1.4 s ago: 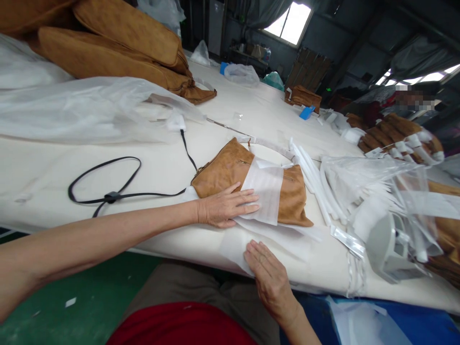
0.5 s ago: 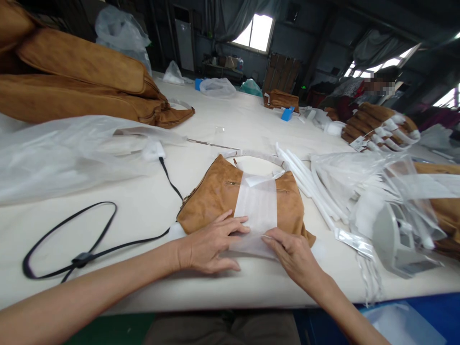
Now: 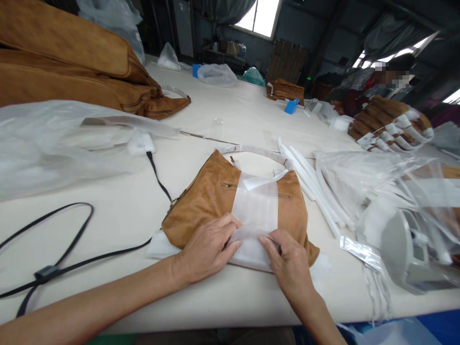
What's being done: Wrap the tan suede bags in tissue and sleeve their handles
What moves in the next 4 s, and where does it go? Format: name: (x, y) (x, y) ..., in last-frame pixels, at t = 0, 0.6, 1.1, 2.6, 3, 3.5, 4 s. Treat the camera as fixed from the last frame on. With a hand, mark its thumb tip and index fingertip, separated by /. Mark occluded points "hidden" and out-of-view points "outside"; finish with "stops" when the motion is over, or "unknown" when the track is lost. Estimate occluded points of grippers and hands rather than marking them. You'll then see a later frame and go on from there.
left hand: (239, 241)/(242, 238) (247, 250)/(263, 241) (258, 262)/(268, 230) (258, 257)/(270, 227) (257, 262)/(263, 230) (257, 262)/(266, 229) (257, 264)/(267, 238)
right hand: (264, 237)/(268, 251) (263, 231)/(267, 241) (334, 244)/(332, 239) (439, 286)/(443, 305) (353, 308)/(363, 335) (269, 231)/(272, 235) (282, 207)/(277, 201)

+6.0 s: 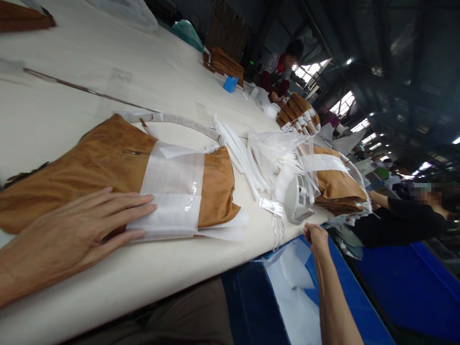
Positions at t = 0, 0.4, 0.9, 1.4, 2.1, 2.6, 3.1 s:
tan suede bag: (133, 182) (141, 195) (137, 195) (137, 197) (136, 192) (143, 198) (171, 217)
white tissue strip: (171, 192) (172, 197) (172, 203) (175, 204) (170, 190) (162, 206) (205, 207)
left hand: (138, 233)/(155, 208) (137, 237)/(151, 213) (135, 239)/(146, 218) (134, 241)/(145, 225) (134, 237)/(138, 235) (84, 163)/(72, 150) (98, 211)/(109, 215)
right hand: (312, 222)/(308, 225) (261, 234)/(270, 249) (157, 202)/(161, 208) (156, 176)/(171, 180) (154, 239)/(148, 209) unknown

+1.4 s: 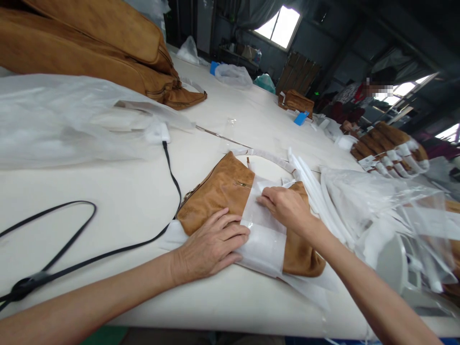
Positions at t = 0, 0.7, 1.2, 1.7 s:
tan suede bag: (244, 216) (247, 213) (249, 218) (264, 241)
white tissue strip: (266, 228) (267, 216) (261, 229) (297, 243)
left hand: (240, 254)/(248, 243) (252, 256)/(251, 253) (227, 186)/(219, 175) (235, 226)/(227, 225)
right hand: (256, 200)/(264, 205) (249, 256)/(248, 227) unknown

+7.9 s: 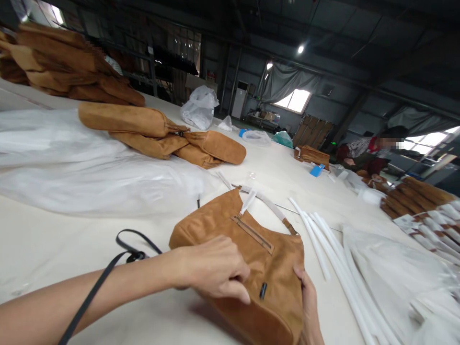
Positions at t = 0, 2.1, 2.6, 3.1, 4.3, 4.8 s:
tan suede bag: (241, 268) (236, 306) (224, 337) (244, 342) hidden (223, 323)
black looped cord: (133, 255) (125, 229) (124, 236) (143, 233) (172, 234) (172, 234)
left hand: (251, 292)/(233, 280) (246, 201)/(244, 201) (271, 261)/(268, 261) (263, 236)/(263, 237) unknown
right hand: (301, 276)/(292, 265) outside (326, 343)/outside outside (284, 275)/(272, 250) (310, 335)/(305, 334)

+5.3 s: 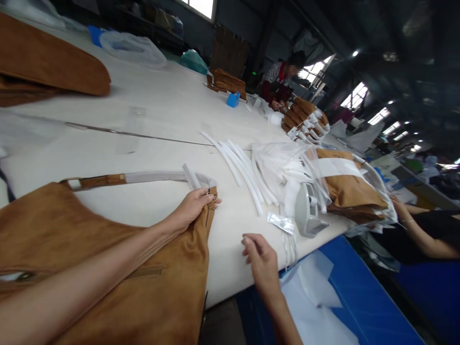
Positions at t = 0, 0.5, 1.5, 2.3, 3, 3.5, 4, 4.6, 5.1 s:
tan suede bag: (108, 268) (120, 262) (114, 266) (86, 257) (78, 269) (87, 265) (85, 262) (83, 262) (81, 250)
small white hang tag: hidden (280, 220) (267, 216) (247, 179) (222, 217) (231, 221) (223, 216) (210, 215) (209, 221)
left hand: (218, 195)/(217, 198) (216, 200)/(219, 195) (219, 195)/(224, 192) (218, 199)/(217, 200) (215, 207)/(214, 206) (207, 181)/(214, 189) (203, 182)/(215, 179) (202, 181)/(216, 179) (208, 185)/(201, 195)
right hand: (248, 240)/(242, 240) (285, 230)/(285, 223) (265, 225)/(271, 230) (242, 181)/(245, 186) (215, 207)/(219, 213) (227, 207)/(228, 209) (220, 201)/(221, 205) (208, 198)/(206, 202) (211, 194)/(220, 207)

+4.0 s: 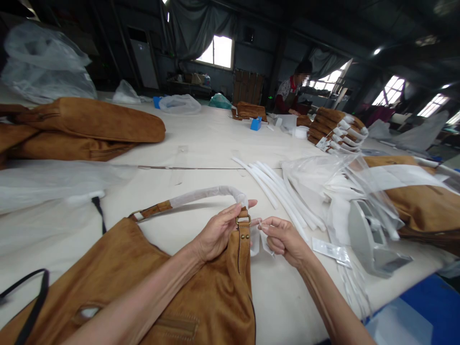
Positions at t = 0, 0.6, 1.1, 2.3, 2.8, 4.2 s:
tan suede bag: (151, 292) (150, 291) (150, 279) (148, 288) (149, 288) (136, 303)
small white hang tag: (267, 243) (254, 243) (254, 250) (258, 260) (257, 243) (259, 244)
left hand: (244, 206)/(254, 201) (243, 205)/(254, 202) (248, 209)/(242, 220) (236, 212)/(238, 213) (243, 204)/(240, 206) (247, 214)/(248, 220)
right hand: (262, 226)/(262, 230) (251, 224)/(249, 228) (253, 220)/(263, 234) (251, 216)/(254, 228) (247, 217)/(247, 224) (257, 219)/(253, 218)

